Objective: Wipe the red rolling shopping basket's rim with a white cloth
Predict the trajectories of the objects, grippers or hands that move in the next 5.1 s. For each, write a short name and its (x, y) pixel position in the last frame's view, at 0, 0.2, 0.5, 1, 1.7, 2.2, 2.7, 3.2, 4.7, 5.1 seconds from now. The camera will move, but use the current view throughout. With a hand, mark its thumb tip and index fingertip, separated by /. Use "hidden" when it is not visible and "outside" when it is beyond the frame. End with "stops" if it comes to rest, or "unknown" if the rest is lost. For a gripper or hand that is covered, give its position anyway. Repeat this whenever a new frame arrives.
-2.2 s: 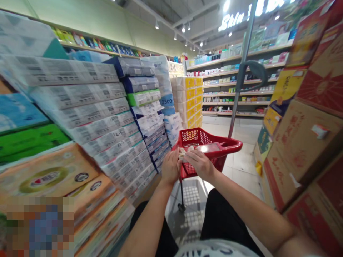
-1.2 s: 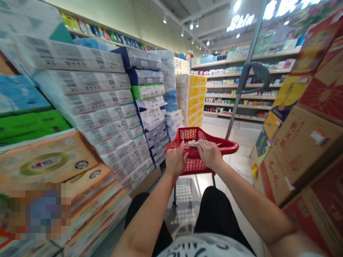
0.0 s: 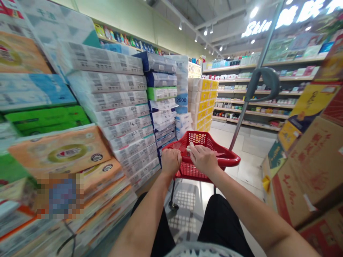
white cloth: (191, 148) (191, 147) (190, 151) (189, 153) (190, 152) (194, 151) (198, 153) (205, 153) (204, 163) (202, 166)
left hand: (179, 153)/(180, 154) (180, 153)/(180, 154) (180, 153)/(180, 155) (181, 153)/(182, 152) (181, 153)/(181, 155) (182, 153)/(183, 153) (183, 153)/(184, 153) (182, 153)/(183, 153) (195, 158)/(196, 149) (189, 158)/(192, 150)
right hand: (191, 152)/(190, 147) (192, 153)/(190, 145) (191, 160)/(188, 152) (193, 162)/(187, 155) (195, 164)/(187, 155) (198, 163)/(193, 156) (200, 163)/(194, 157) (206, 161)/(204, 153) (207, 152)/(208, 148) (203, 163)/(202, 154)

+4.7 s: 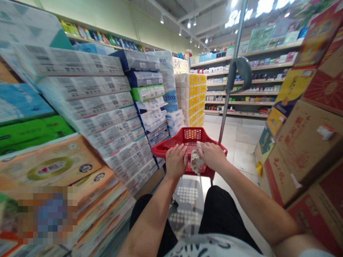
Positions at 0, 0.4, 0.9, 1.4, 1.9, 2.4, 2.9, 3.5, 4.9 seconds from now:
red rolling shopping basket: (191, 146) (188, 147) (188, 147) (188, 147) (188, 146) (184, 147) stops
white cloth: (196, 159) (194, 163) (194, 157) (205, 155) (194, 159) (190, 156) (186, 156) (187, 158) (202, 141)
left hand: (187, 155)/(188, 147) (181, 157)/(183, 149) (181, 156)/(182, 148) (179, 155)/(181, 148) (185, 152)/(185, 148) (186, 155)/(188, 147) (183, 155)/(185, 148) stops
right hand: (198, 148)/(199, 144) (195, 160)/(193, 151) (196, 163)/(193, 153) (213, 150)/(209, 141) (192, 160)/(193, 152) (193, 162)/(188, 154) (188, 163)/(184, 156) (189, 160)/(185, 154) (204, 151)/(199, 141)

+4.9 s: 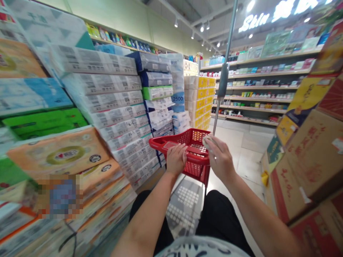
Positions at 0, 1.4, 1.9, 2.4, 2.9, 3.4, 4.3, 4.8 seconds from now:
white cloth: (206, 143) (195, 156) (197, 155) (197, 157) (215, 158) (213, 151) (193, 158) (194, 158)
right hand: (208, 153)/(204, 142) (196, 159)/(194, 155) (190, 160)/(186, 153) (194, 169)/(186, 160) (217, 158)/(216, 146) (214, 152)/(212, 142) (192, 160)/(192, 155) (194, 161)/(192, 155)

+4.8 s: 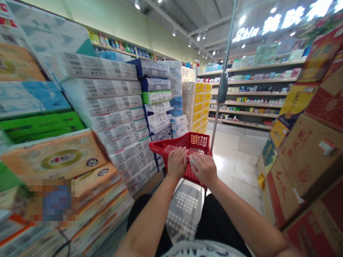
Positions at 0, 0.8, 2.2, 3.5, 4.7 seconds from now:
red rolling shopping basket: (188, 149) (188, 149) (191, 151) (204, 153) (201, 154)
white cloth: (192, 161) (191, 159) (200, 163) (189, 159) (177, 158)
left hand: (186, 156)/(189, 150) (184, 155)/(188, 150) (180, 154)/(184, 152) (184, 157)/(188, 157) (170, 155)/(175, 158)
right hand: (193, 163)/(191, 157) (190, 160)/(189, 157) (198, 165)/(196, 158) (190, 169)/(188, 157) (181, 169)/(177, 159)

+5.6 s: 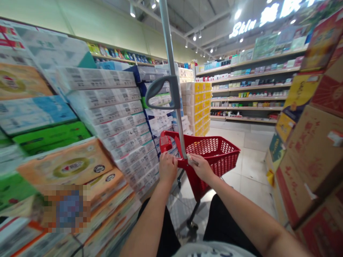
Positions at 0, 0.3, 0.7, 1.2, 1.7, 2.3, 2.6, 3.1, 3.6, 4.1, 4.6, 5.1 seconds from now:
red rolling shopping basket: (203, 157) (203, 157) (202, 158) (200, 157) (200, 158) (200, 159) (199, 158) (200, 157) (201, 158) (207, 162) (208, 162) (205, 163)
white cloth: (191, 159) (190, 162) (187, 161) (183, 165) (186, 178) (186, 177) (187, 173) (186, 158) (194, 159) (191, 160) (186, 172) (179, 174)
right hand: (191, 161)/(186, 155) (192, 166)/(186, 161) (188, 172)/(182, 166) (183, 178)/(177, 176) (185, 185)/(181, 183) (187, 184)/(182, 182) (188, 180)/(182, 177) (190, 163)/(187, 155) (193, 161)/(192, 156) (193, 164)/(191, 157) (188, 176)/(181, 174) (183, 181)/(178, 179)

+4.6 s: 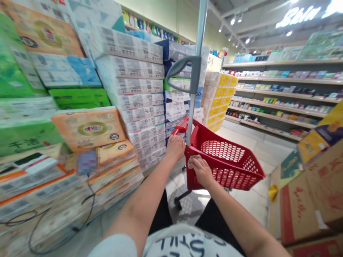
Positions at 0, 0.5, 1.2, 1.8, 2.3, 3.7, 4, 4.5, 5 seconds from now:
white cloth: (192, 161) (185, 161) (185, 162) (187, 177) (184, 171) (187, 160) (189, 155) (191, 152) (198, 155)
right hand: (194, 166)/(188, 162) (187, 169)/(183, 165) (187, 170)/(182, 166) (187, 180)/(183, 177) (186, 178)/(182, 174) (191, 166)/(185, 161) (193, 161)/(188, 154) (195, 155)/(190, 149) (200, 155)/(195, 152)

